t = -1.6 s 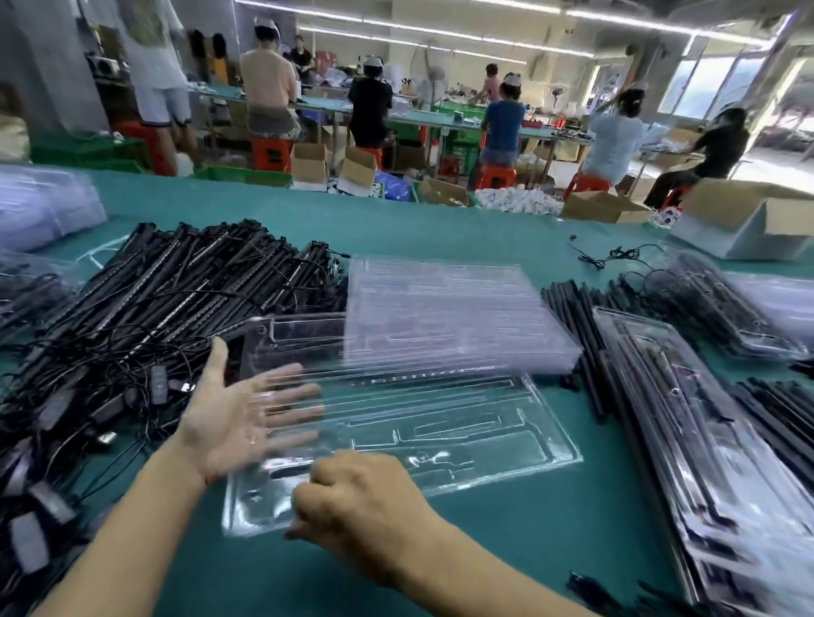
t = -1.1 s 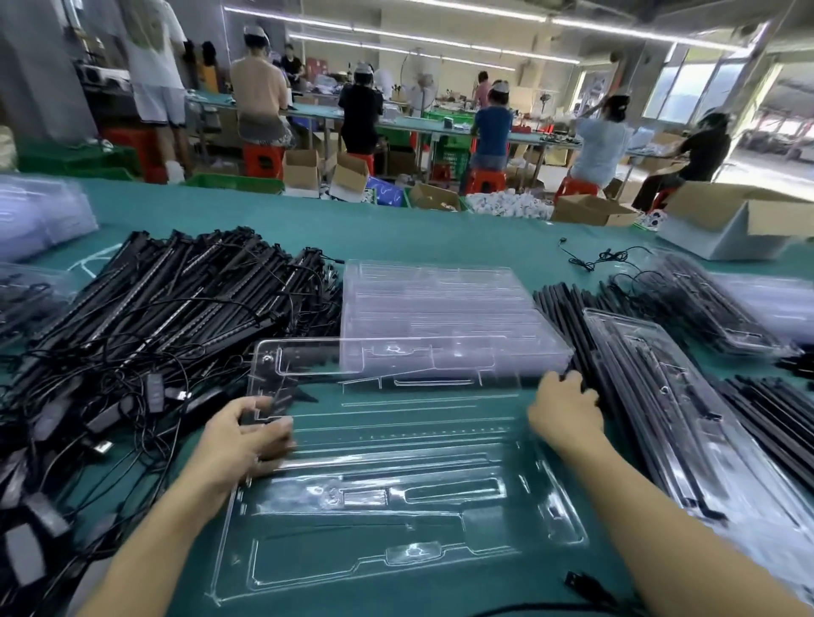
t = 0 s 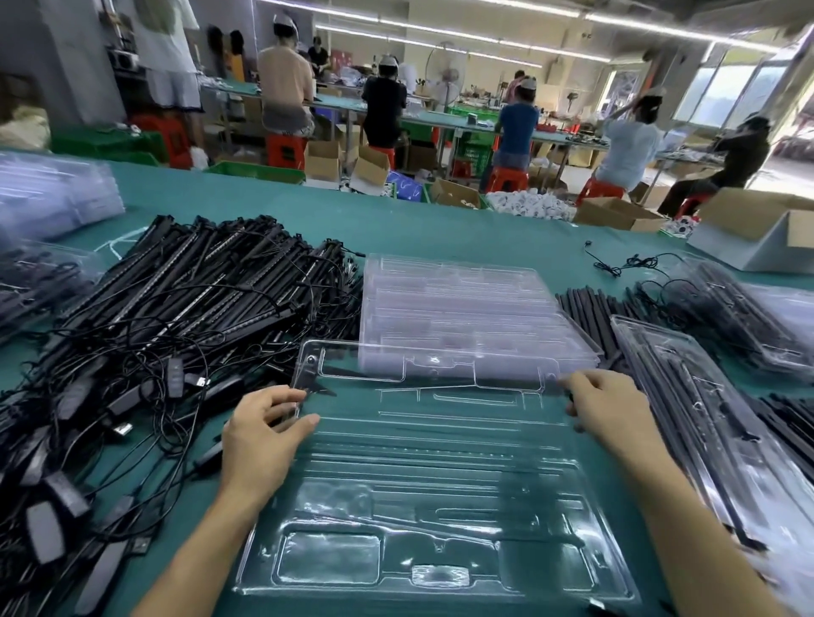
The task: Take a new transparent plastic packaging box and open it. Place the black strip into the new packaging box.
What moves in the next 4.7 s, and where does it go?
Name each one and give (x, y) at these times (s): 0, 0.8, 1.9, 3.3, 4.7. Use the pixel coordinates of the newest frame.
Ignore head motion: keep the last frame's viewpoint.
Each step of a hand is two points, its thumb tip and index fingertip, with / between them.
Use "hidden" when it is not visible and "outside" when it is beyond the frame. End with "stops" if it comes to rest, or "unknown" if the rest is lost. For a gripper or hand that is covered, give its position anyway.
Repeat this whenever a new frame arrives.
left hand: (318, 418)/(307, 396) (311, 416)/(301, 402) (318, 451)/(297, 415) (291, 377)/(307, 371) (382, 410)/(382, 426)
right hand: (568, 375)/(564, 399) (334, 462)/(342, 451) (407, 455)/(406, 451) (540, 482)/(536, 468) (516, 520)/(502, 507)

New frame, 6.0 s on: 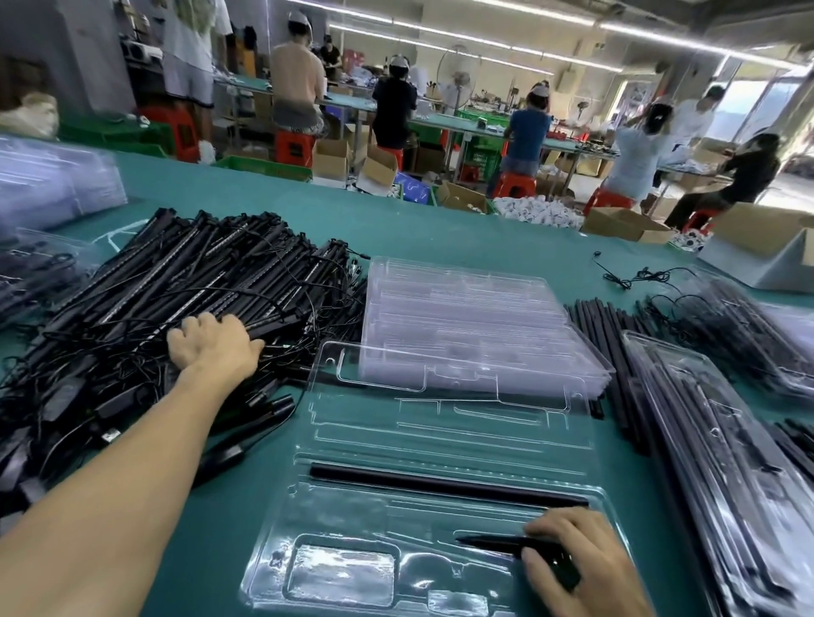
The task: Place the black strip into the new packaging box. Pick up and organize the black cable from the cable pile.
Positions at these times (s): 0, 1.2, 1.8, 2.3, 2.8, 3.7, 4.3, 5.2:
short black pointed stake: (511, 546) (437, 574) stops
black LED light bars with cable: hidden (280, 337) (262, 359) (327, 301) (492, 306) (551, 356) (378, 443) (390, 420)
left hand: (257, 337)/(221, 324) (270, 351)/(273, 341) (264, 362)/(250, 361) unknown
right hand: (525, 560)/(528, 541) (412, 466)/(405, 458) (378, 319)/(366, 343) (286, 395)/(292, 338) (497, 276)/(476, 290) (576, 276)/(577, 307) (319, 399)/(320, 364) (336, 370)/(348, 357)

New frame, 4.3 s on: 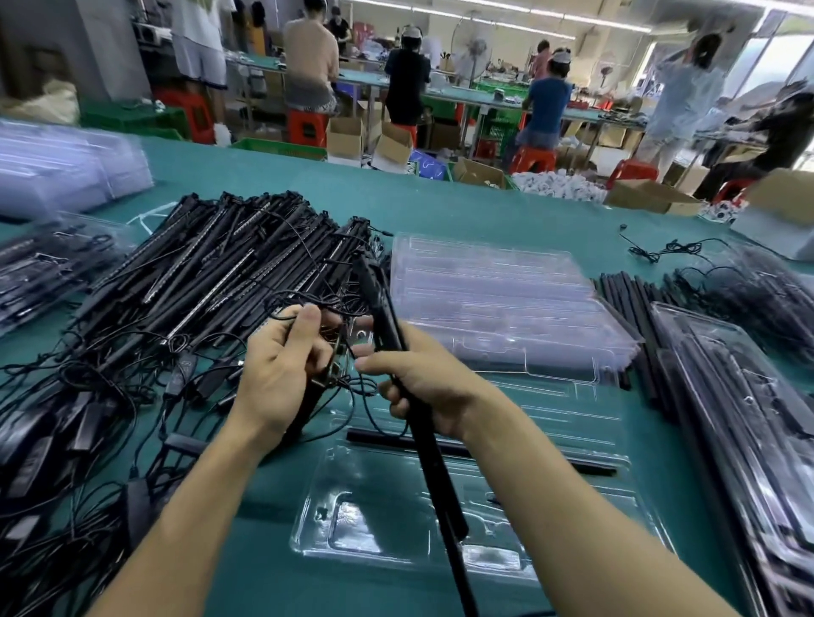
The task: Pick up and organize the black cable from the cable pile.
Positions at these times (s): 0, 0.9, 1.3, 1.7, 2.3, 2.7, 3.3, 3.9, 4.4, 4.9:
black LED light bars with cable: (413, 407) (425, 385) (401, 394) (440, 389) (492, 445) (491, 406) (405, 395) (350, 360) (295, 342) (283, 362)
left hand: (309, 303)/(335, 324) (273, 291)/(305, 319) (218, 277)/(259, 303) (207, 284)/(196, 311) (234, 366)/(206, 329) (256, 383)/(225, 355) (304, 443)/(312, 399) (261, 402)/(266, 393) (187, 411)/(182, 380) (184, 407)/(171, 381)
right hand: (355, 366)/(354, 333) (371, 339)/(382, 326) (377, 328)/(381, 337) (433, 290)/(438, 328) (423, 407)/(398, 351) (399, 421)/(371, 375) (355, 417)/(326, 387) (235, 405)/(270, 404) (384, 356)/(398, 370) (377, 319)/(376, 316)

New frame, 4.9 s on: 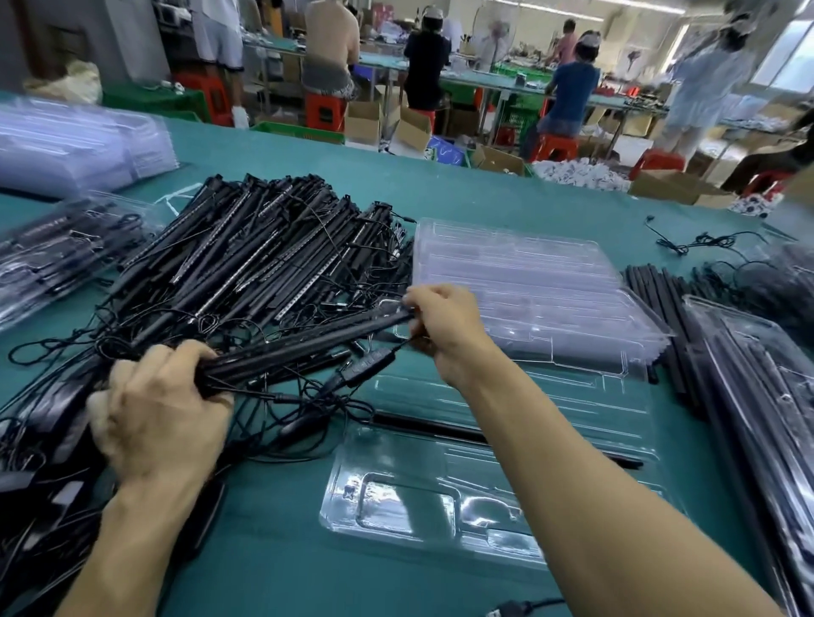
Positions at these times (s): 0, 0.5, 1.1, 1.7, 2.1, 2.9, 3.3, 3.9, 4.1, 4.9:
black LED light bars with cable: (312, 343) (331, 331) (328, 330) (304, 326) (330, 310) (630, 233) outside (588, 233) (714, 208) (626, 262)
left hand: (216, 384)/(204, 358) (241, 396)/(217, 371) (249, 388)/(231, 376) (239, 370)/(209, 386) (251, 362)/(233, 377) (458, 400)/(432, 299) (330, 361)/(304, 411) (415, 351)/(437, 317) (360, 397)/(352, 392) (345, 438)/(325, 439)
right hand: (405, 303)/(405, 300) (429, 284)/(430, 297) (437, 274)/(438, 282) (447, 264)/(452, 268) (389, 301)/(387, 302) (561, 213)/(544, 228) (721, 262)/(745, 272) (520, 277)/(513, 299) (629, 228)/(619, 243) (583, 272)/(577, 283)

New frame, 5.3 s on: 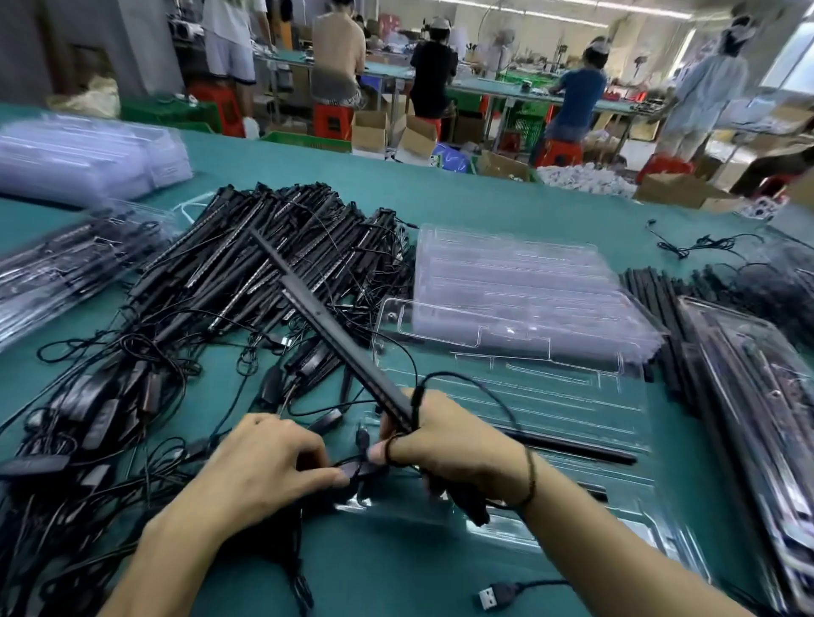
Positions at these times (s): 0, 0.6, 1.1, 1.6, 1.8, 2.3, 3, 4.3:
black LED light bars with cable: (369, 375) (307, 343) (380, 249) (371, 283) (320, 315) (311, 328) (321, 310) (401, 232)
left hand: (352, 479)/(324, 472) (338, 399)/(314, 422) (320, 428)/(302, 405) (313, 457)/(296, 425) (319, 464)/(306, 434) (308, 452)/(294, 452) (292, 429)/(291, 439) (321, 371)/(321, 380)
right hand: (370, 456)/(387, 441) (336, 418)/(356, 420) (354, 334)/(365, 344) (360, 367)/(368, 373) (340, 397)/(349, 403) (348, 409)/(355, 413) (345, 395)/(355, 406) (372, 305)/(366, 322)

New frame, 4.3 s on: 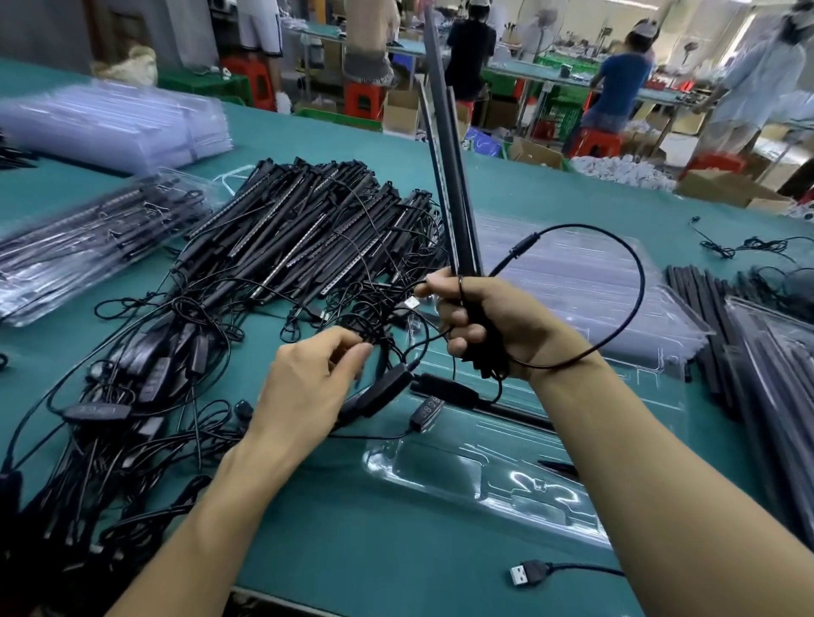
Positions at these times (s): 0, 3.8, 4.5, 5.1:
black LED light bars with cable: (458, 210) (691, 143) (629, 186) (651, 244)
left hand: (367, 344)/(365, 353) (313, 324)/(313, 307) (563, 339)/(557, 319) (333, 278)/(326, 282)
right hand: (424, 282)/(416, 298) (615, 150)/(633, 175) (542, 214)/(510, 206) (615, 292)/(634, 291)

